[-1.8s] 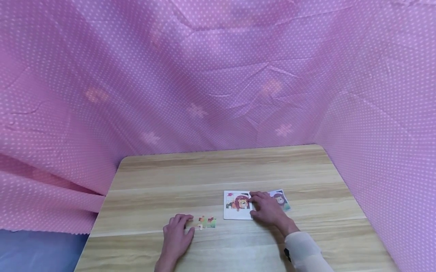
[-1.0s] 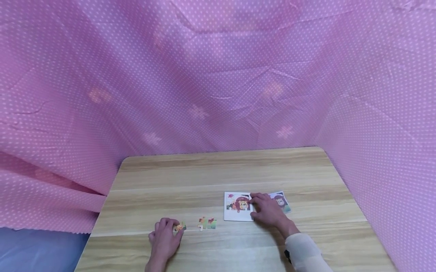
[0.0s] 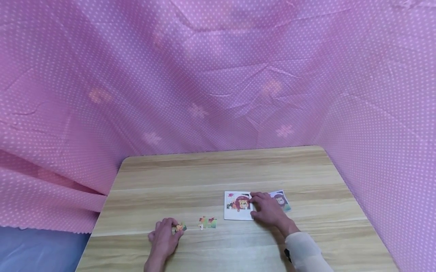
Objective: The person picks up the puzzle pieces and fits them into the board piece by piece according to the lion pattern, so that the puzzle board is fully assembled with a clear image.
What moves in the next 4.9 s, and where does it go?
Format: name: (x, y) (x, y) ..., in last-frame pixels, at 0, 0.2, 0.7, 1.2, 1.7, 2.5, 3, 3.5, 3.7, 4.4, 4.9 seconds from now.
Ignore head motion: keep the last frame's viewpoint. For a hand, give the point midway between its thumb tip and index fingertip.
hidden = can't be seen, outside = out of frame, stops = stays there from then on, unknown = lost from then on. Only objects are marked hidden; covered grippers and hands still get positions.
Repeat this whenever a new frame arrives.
yellow and dark green puzzle piece: (179, 228) (180, 227) (181, 224) (186, 222) (202, 221) (221, 219) (229, 215) (230, 215) (230, 214) (230, 211) (230, 210)
left hand: (178, 228) (179, 226) (181, 223) (186, 220) (201, 219) (221, 217) (228, 212) stops

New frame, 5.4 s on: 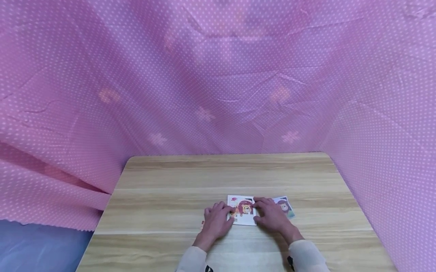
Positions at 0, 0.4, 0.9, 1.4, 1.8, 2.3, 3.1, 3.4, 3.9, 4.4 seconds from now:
yellow and light green puzzle piece: hidden hidden (208, 229) (208, 229) (206, 229) (207, 228) (216, 224) (225, 223) (235, 221) (242, 221)
left hand: (231, 214) (221, 216) (210, 227) (203, 228) (203, 228) (203, 228) (214, 221) (222, 221) (232, 220) (237, 219)

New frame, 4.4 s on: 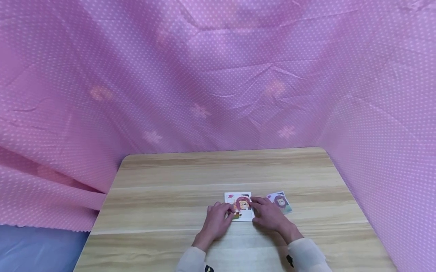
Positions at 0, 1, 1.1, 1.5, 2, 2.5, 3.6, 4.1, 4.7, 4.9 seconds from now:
green and red puzzle piece: hidden hidden hidden hidden hidden hidden (213, 220) (212, 219) (217, 224) (221, 225)
left hand: (232, 213) (236, 212) (235, 212) (234, 212) (234, 212) (228, 216) (213, 219) (211, 219) (215, 220) (218, 221)

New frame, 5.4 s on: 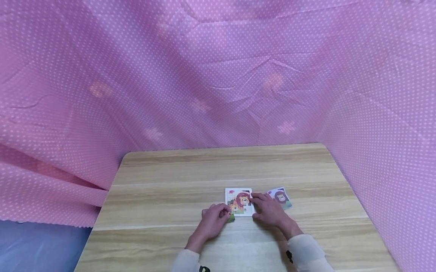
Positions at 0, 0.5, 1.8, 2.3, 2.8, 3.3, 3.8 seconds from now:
green and red puzzle piece: (230, 217) (234, 210) (242, 203) (244, 201) (240, 198) (243, 203) (245, 209)
left hand: (227, 213) (231, 206) (239, 200) (241, 197) (238, 193) (239, 199) (237, 207)
right hand: (247, 207) (246, 204) (245, 201) (244, 199) (240, 196) (243, 201) (245, 207)

